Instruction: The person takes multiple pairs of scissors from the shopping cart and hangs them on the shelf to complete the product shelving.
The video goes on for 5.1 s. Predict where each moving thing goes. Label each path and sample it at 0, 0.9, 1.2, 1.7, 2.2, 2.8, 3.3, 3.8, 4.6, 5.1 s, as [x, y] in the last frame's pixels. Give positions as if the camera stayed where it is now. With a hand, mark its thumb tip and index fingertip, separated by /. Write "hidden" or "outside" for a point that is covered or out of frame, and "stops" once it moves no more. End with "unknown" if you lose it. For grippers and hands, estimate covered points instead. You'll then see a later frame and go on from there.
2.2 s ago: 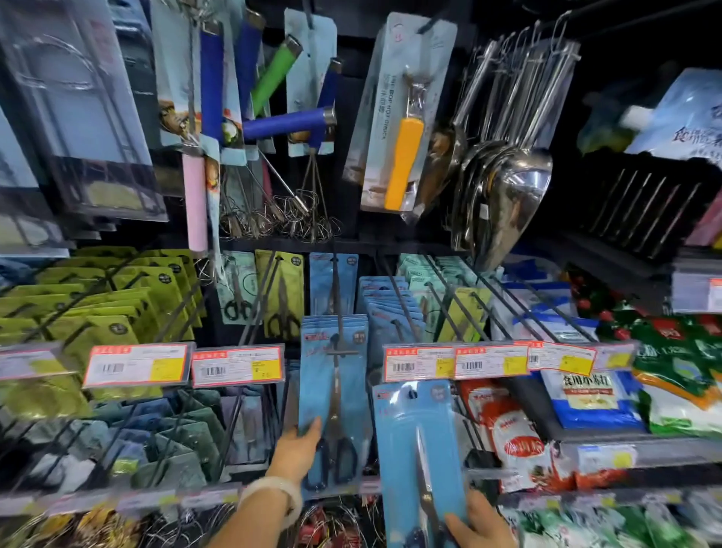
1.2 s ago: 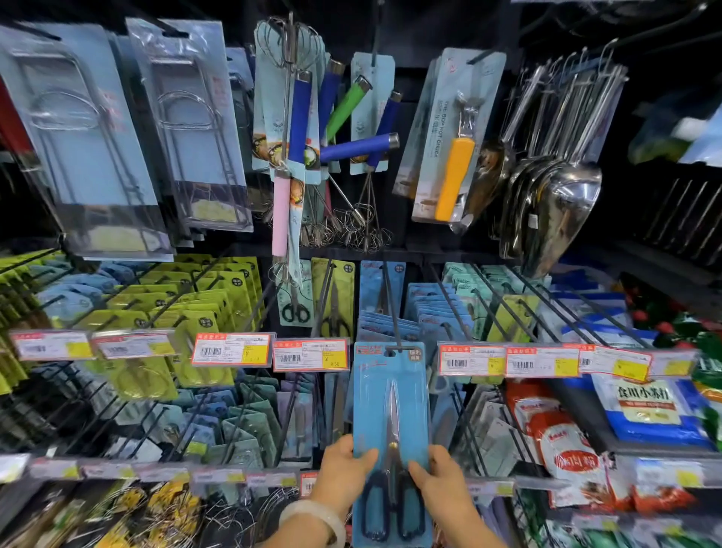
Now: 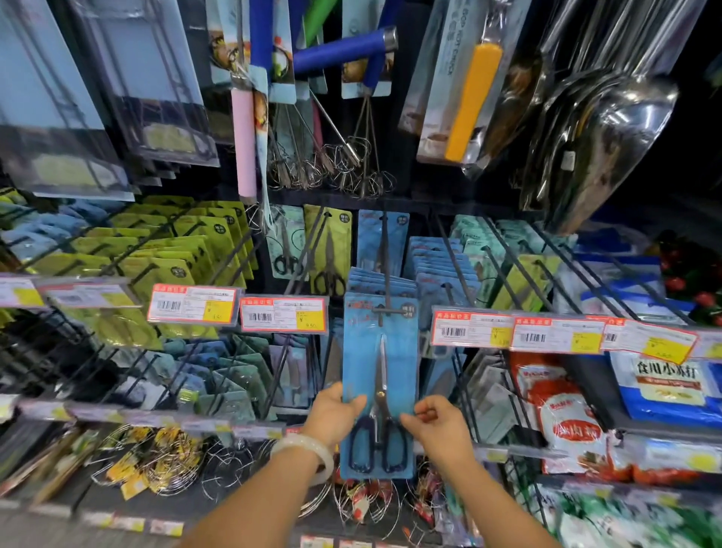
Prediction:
scissors in blue packaging: [380, 384] [402, 386] [401, 388] [389, 385] [375, 383] [374, 384] [371, 382] [373, 385] [374, 349] [377, 334]
left hand: [363, 398]/[368, 393] [367, 400]/[369, 392] [365, 404]/[368, 391] [367, 404]/[372, 393] [364, 403]/[372, 395] [365, 402]/[374, 390] [361, 401]/[369, 388] [360, 399]/[367, 386] [365, 373]/[364, 368] [366, 366]/[351, 360]
right hand: [401, 414]/[414, 414] [405, 421]/[415, 415] [412, 403]/[406, 407] [408, 408]/[415, 410] [405, 414]/[415, 409] [403, 397]/[388, 380] [402, 351]/[392, 346] [401, 464]/[409, 464] [404, 397]/[398, 399] [403, 374]/[405, 379]

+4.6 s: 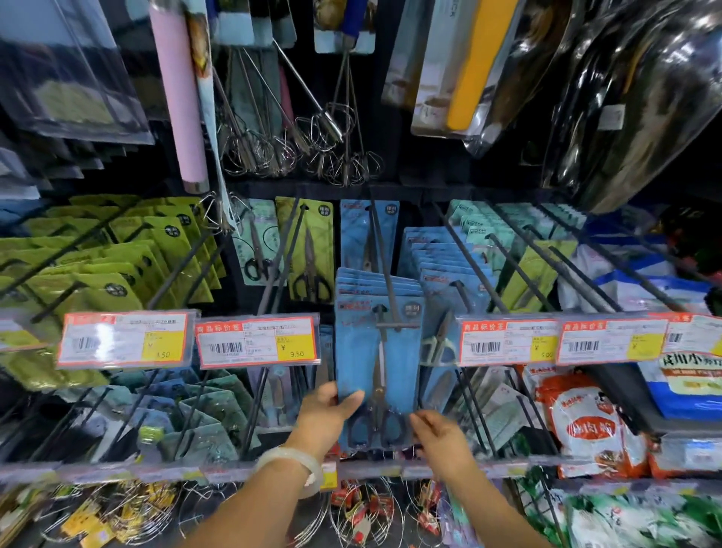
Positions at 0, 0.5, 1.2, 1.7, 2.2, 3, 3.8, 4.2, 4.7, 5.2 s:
scissors in blue packaging: [379, 373] [384, 346] outside stops
left hand: [363, 394]/[362, 388] [363, 384]/[344, 379] outside outside outside outside outside outside outside outside
right hand: [410, 417]/[403, 419] [406, 389]/[408, 393] outside unknown

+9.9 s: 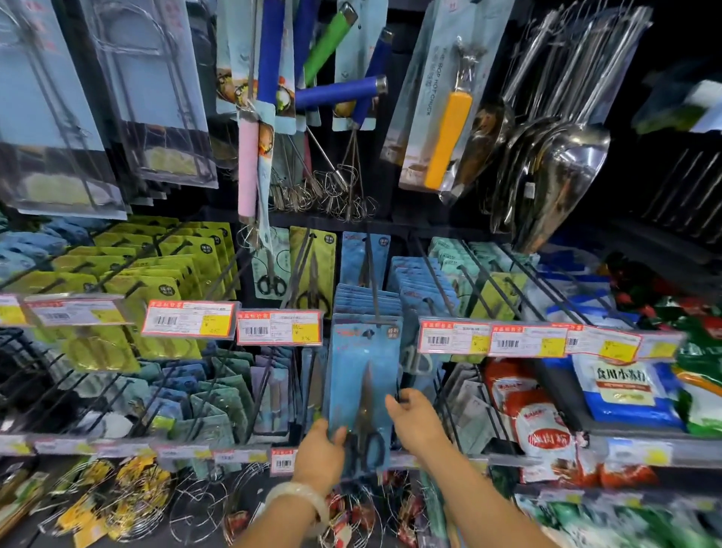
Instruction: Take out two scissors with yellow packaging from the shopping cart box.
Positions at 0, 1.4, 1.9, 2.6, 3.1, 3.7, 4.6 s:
left hand: [340, 424]/[338, 432] outside outside outside outside outside outside
right hand: [386, 394]/[395, 394] outside outside outside outside outside outside

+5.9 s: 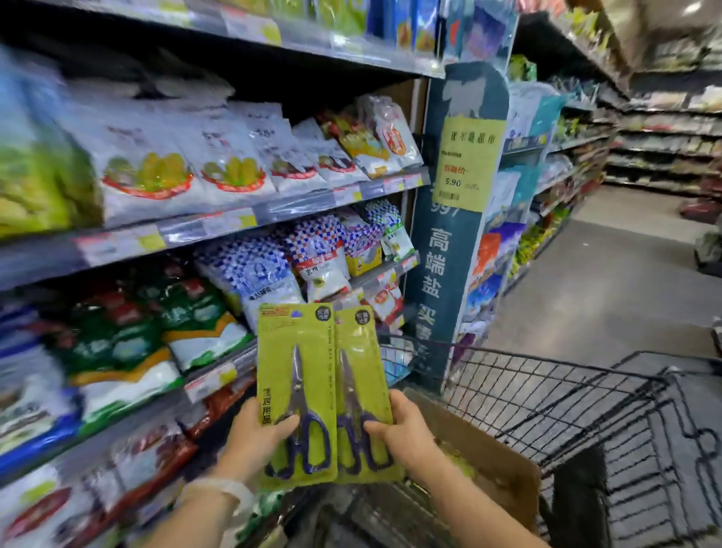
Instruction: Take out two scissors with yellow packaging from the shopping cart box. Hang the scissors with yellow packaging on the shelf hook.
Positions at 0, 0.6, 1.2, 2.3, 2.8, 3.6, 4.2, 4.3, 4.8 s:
scissors in yellow packaging: [297, 395] outside hidden hidden hidden hidden hidden hidden hidden
scissors in yellow packaging: [359, 398] outside hidden outside outside outside stops
left hand: [299, 420]/[285, 413] outside unknown
right hand: [364, 427]/[365, 403] outside unknown

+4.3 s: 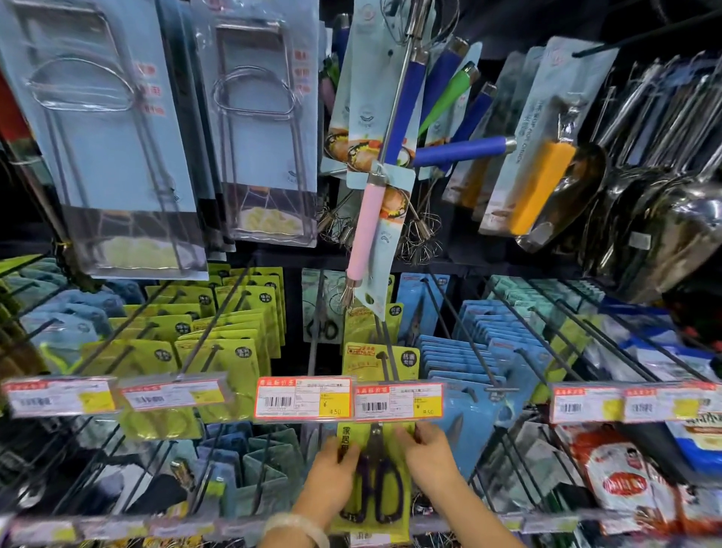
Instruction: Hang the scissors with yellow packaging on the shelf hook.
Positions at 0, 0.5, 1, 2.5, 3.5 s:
scissors in yellow packaging: [377, 443] [380, 403] [395, 362] hidden hidden
left hand: [357, 441]/[349, 436] [354, 424]/[353, 425] outside/[570, 533] outside outside
right hand: [396, 429]/[402, 444] [405, 464]/[410, 475] outside outside outside

